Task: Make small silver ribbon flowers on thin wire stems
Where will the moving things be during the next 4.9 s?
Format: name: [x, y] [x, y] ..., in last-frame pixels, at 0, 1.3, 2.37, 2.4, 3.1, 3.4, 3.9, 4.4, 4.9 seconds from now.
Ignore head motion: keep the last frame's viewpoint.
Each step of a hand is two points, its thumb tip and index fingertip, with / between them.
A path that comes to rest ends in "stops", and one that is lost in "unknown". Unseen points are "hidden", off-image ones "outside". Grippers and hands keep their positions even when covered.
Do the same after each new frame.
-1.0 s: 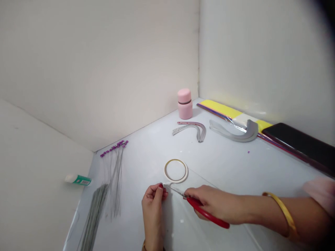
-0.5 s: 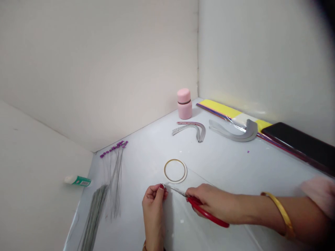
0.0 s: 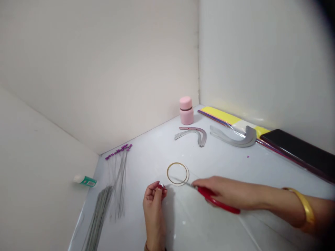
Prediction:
red-handled scissors: [205, 192] [210, 169] stops
small silver ribbon flower: [163, 186] [180, 190] stops
left hand: [160, 185]/[159, 185] [180, 191]/[180, 189] [180, 190]/[181, 188] [180, 190]/[181, 188] [181, 191]/[180, 188] [180, 190]/[181, 188] [178, 189]/[180, 191] [178, 191]/[180, 186] [183, 193]/[184, 188]
right hand: [211, 198]/[202, 197] [183, 189]/[181, 189] [183, 188]/[182, 190] [182, 189]/[182, 190] [181, 189]/[179, 190] [182, 188]/[179, 190] [182, 190]/[178, 191] [182, 189]/[182, 189] [182, 187]/[183, 191]

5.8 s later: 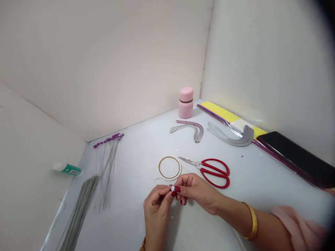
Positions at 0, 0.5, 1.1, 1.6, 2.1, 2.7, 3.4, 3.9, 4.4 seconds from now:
small silver ribbon flower: [173, 188] [175, 189] [176, 190] [175, 188] [174, 188] [174, 187] [174, 187] [172, 187] [163, 183]
left hand: [174, 190]/[176, 194] [174, 193]/[179, 192] [174, 194]/[179, 196] [173, 192]/[177, 192] [173, 192]/[177, 193] [172, 191]/[176, 191] [172, 192]/[176, 190] [171, 189]/[171, 185] [164, 186]/[162, 180]
right hand: [176, 190]/[176, 193] [177, 188]/[178, 192] [177, 190]/[179, 192] [175, 185]/[176, 188] [174, 188]/[174, 190] [175, 187]/[173, 190] [174, 185]/[174, 191] [177, 189]/[176, 196] [203, 168]/[199, 169]

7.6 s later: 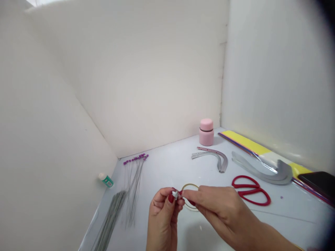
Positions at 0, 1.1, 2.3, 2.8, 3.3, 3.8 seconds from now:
small silver ribbon flower: [175, 195] [176, 195] [178, 195] [181, 196] [183, 197] [184, 197]
thin wire stem: [251, 210] [253, 204] [255, 204] [255, 202] [256, 196] [258, 195]
left hand: [175, 195]/[172, 192] [176, 194]/[173, 191] [177, 195]/[175, 193] [181, 198]/[180, 196] [183, 199]/[183, 197] [184, 199]/[184, 197]
right hand: [196, 200]/[183, 203] [201, 197]/[183, 198] [201, 197]/[185, 199] [201, 200]/[187, 201] [200, 199]/[195, 207] [200, 199]/[196, 207]

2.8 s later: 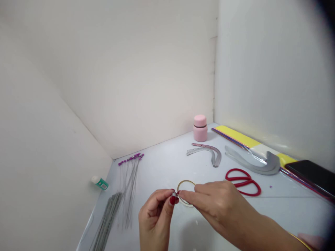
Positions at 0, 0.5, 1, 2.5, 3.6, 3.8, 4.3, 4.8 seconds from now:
thin wire stem: [246, 197] [245, 191] [246, 190] [241, 191] [244, 191] stops
right hand: [195, 197]/[181, 199] [193, 197]/[189, 204] [194, 196]/[190, 204] [195, 194]/[187, 201] [196, 194]/[190, 203] stops

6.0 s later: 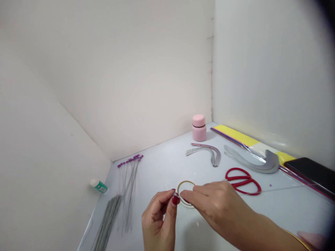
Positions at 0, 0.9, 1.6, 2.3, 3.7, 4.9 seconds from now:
small silver ribbon flower: [176, 195] [175, 193] [171, 189] [163, 155] [179, 151] hidden
thin wire stem: [243, 192] [243, 193] [210, 208] [199, 208] [188, 192] hidden
left hand: [176, 199]/[175, 194] [164, 194]/[168, 188] [197, 206]/[202, 212] [207, 213]/[212, 220] [191, 200]/[192, 210] unknown
right hand: [193, 197]/[190, 205] [193, 195]/[184, 200] [189, 194]/[182, 199] [169, 165]/[171, 169] [180, 162]/[184, 169] [178, 167]/[181, 172]

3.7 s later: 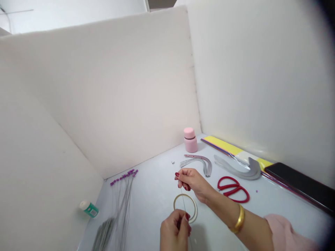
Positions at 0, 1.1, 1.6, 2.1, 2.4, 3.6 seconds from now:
right hand: [175, 173]/[179, 181] [173, 179]/[176, 185] [173, 201]/[173, 206] [174, 203]/[173, 210] stops

